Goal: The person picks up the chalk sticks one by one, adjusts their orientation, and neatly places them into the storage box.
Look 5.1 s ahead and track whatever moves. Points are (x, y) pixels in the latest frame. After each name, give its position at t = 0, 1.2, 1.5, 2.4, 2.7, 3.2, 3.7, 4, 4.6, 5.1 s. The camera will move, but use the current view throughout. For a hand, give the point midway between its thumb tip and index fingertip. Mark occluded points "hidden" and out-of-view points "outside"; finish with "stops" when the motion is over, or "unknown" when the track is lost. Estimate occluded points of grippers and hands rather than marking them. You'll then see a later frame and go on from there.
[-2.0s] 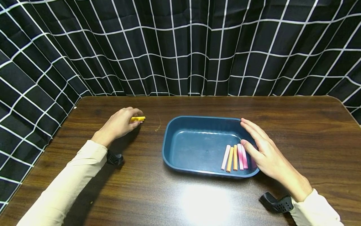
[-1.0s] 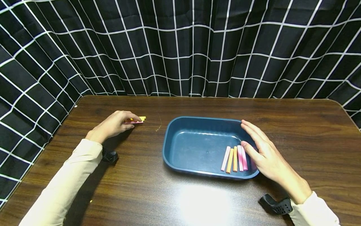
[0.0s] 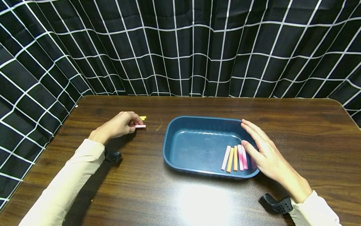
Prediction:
pink chalk stick: (137, 126) (145, 123) (146, 120) (159, 120) (167, 123) (179, 125) (188, 128) (193, 129) (204, 135) (213, 141)
left hand: (150, 125) (157, 122) (159, 120) (171, 120) (178, 122) (188, 124) (196, 126) (200, 128) (211, 133) (219, 138)

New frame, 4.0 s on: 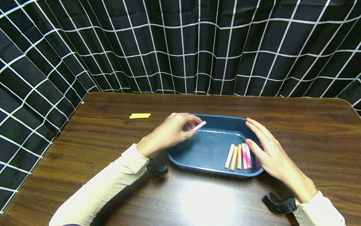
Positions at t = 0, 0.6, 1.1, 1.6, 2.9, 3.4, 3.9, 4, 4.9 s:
pink chalk stick: (197, 127) (208, 134) (217, 139) (220, 148) (227, 158) stops
left hand: (204, 126) (215, 132) (223, 136) (227, 143) (232, 145) (228, 139) (214, 130) (211, 128) (190, 121)

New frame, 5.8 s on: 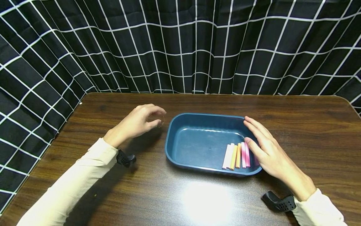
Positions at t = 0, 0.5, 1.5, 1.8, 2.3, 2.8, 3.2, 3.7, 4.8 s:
yellow chalk stick: (137, 117) (137, 117) (137, 117) (139, 118) (138, 121) (139, 122) (141, 122) (147, 119) (166, 116)
left hand: (173, 117) (165, 121) (153, 117) (153, 118) (152, 121) (152, 122) (155, 121) (160, 118) (177, 115)

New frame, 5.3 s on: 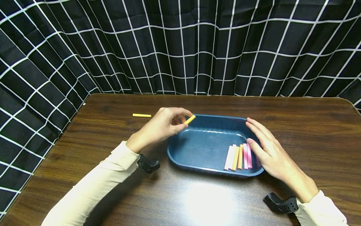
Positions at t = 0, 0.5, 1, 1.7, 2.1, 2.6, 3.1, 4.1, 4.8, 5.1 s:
yellow chalk stick: (187, 122) (199, 128) (208, 134) (217, 143) (217, 148) (218, 151) (223, 156) stops
left hand: (196, 121) (208, 125) (218, 129) (225, 136) (226, 141) (227, 143) (228, 145) (226, 137) (211, 125) (203, 121)

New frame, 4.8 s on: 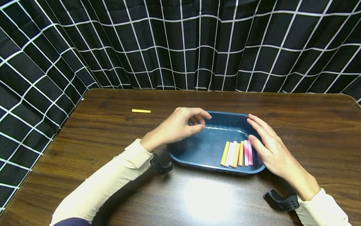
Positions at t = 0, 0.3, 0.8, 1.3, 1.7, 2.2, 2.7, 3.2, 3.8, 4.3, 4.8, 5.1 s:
yellow chalk stick: (142, 111) (142, 111) (142, 111) (142, 111) (142, 111) (142, 111) (142, 111) (144, 112) (143, 114) (144, 118) (147, 115) (151, 110)
left hand: (212, 122) (204, 117) (192, 112) (181, 110) (175, 111) (167, 110) (161, 112) (157, 114) (157, 115) (158, 118) (160, 114) (165, 109)

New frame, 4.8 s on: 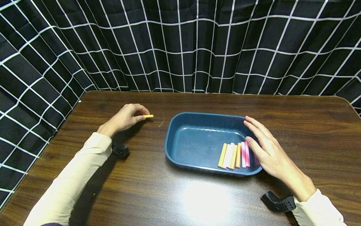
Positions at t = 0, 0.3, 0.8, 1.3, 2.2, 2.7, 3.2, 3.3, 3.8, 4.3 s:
yellow chalk stick: (145, 117) (149, 111) (157, 111) (171, 115) (195, 128) (205, 136) (213, 144) (213, 146) (214, 151) (221, 153)
left hand: (158, 116) (163, 111) (169, 110) (183, 114) (205, 123) (213, 131) (221, 139) (221, 141) (221, 146) (222, 145)

